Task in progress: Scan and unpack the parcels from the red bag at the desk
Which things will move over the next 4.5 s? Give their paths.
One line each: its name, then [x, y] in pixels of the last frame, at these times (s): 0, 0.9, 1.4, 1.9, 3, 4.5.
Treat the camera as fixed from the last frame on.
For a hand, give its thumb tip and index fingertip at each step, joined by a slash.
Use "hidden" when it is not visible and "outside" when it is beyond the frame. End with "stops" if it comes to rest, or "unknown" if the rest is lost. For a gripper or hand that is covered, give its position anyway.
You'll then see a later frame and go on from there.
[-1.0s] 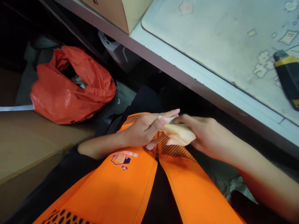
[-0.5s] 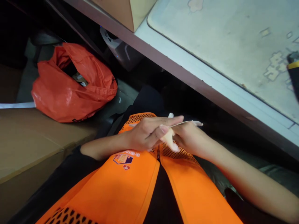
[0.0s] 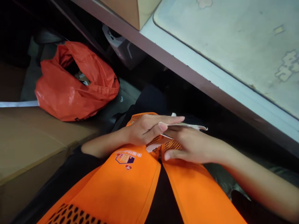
flat tan cardboard envelope: [180, 129] [215, 95] [240, 48] [234, 59] stops
tan box-shaped mailer with tear strip: [135, 11] [135, 11] outside outside outside outside
left hand: [168, 127]/[185, 119] [168, 119]/[174, 97] unknown
right hand: [163, 159]/[154, 134] [207, 124]/[205, 103] [269, 27]/outside unknown

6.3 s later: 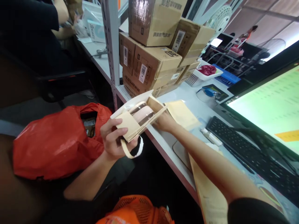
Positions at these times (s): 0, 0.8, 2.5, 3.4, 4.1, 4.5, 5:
flat tan cardboard envelope: [208, 190] [208, 190] outside [166, 196] outside outside [277, 201]
tan box-shaped mailer with tear strip: [138, 118] [164, 105] [164, 109] stops
yellow beauty pouch: [182, 115] [182, 115] [182, 115] [209, 111] [212, 156] [192, 154] [192, 154]
crumpled yellow packing paper: hidden hidden outside [174, 202] hidden hidden hidden
left hand: [139, 136]/[127, 130] [167, 118]/[155, 101] [195, 215]/outside [141, 196]/[143, 209] outside/[258, 223] outside [275, 207]/[242, 175]
right hand: [150, 124]/[151, 119] [242, 157]/[240, 157] outside [231, 120]/[215, 120] outside outside outside

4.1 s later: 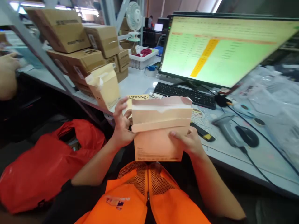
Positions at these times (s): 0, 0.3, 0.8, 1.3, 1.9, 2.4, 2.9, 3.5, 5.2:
flat tan cardboard envelope: [160, 129] [180, 135] [165, 101] [162, 107] [201, 154] hidden hidden hidden hidden
tan box-shaped mailer with tear strip: [105, 87] [105, 87] [105, 87] [105, 87] [105, 87] [107, 88] [147, 87] [184, 92] hidden
yellow beauty pouch: [138, 100] [137, 107] [137, 107] [137, 107] [137, 107] [137, 107] [137, 107] [137, 107] [143, 110]
gray barcode scanner: [229, 131] [229, 131] [230, 123] [225, 120] [252, 149] [252, 149] [246, 145] [237, 138] [230, 132]
left hand: [144, 127]/[131, 105] [172, 133]/[169, 130] [164, 104]/[158, 102] [159, 108]/[156, 107] [149, 125]/[145, 117] [115, 95]/[96, 89] [147, 97]/[141, 91] [180, 103]/[168, 96] [146, 124]/[144, 109]
right hand: [170, 132]/[168, 125] [210, 134]/[210, 130] [219, 126]/[222, 130] [217, 125]/[221, 126] [210, 172]/[193, 163] unknown

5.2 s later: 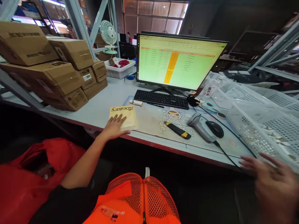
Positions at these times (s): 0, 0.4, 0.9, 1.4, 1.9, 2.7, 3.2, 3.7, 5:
yellow beauty pouch: [124, 118] [138, 132] [148, 131] stops
small bottle with white cap: [136, 103] [136, 103] [136, 103] [137, 103] [143, 108] [158, 115] [149, 106] stops
gray barcode scanner: [200, 128] [196, 122] [196, 123] [196, 122] [196, 119] [182, 116] [183, 116] [189, 117] [190, 126]
left hand: [129, 131]/[125, 117] [137, 145]/[141, 132] [152, 149]/[154, 133] [133, 103]/[134, 100] [139, 108]/[142, 106] [151, 114]/[152, 118] [147, 102]/[152, 102] [156, 117]/[159, 110] [146, 100]/[143, 96]

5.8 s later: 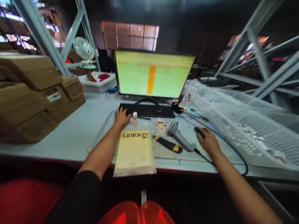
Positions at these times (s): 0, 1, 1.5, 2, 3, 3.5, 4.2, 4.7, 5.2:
yellow beauty pouch: [135, 152] [116, 146] [118, 147] [118, 148] [123, 158] [124, 160] [98, 138] [89, 135] [91, 135]
left hand: [130, 112]/[127, 108] [104, 137]/[100, 127] [118, 146]/[115, 134] [111, 143]/[113, 136] [115, 178]/[125, 155] [114, 179]/[125, 164] [93, 151]/[101, 138] [118, 126]/[115, 121] [123, 108]/[122, 105]

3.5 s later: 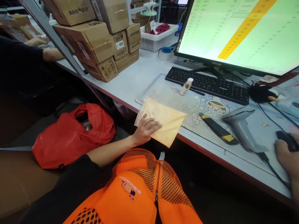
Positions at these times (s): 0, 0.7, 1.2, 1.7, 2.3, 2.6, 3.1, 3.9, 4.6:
yellow beauty pouch: [161, 122] [144, 95] [139, 90] stops
left hand: [148, 131]/[161, 126] [139, 103]/[147, 96] [165, 91]/[162, 85] [176, 73]/[175, 70] [179, 82]/[178, 76] [179, 83]/[178, 76] [179, 83]/[178, 77] [182, 84]/[181, 76] [182, 84]/[181, 76]

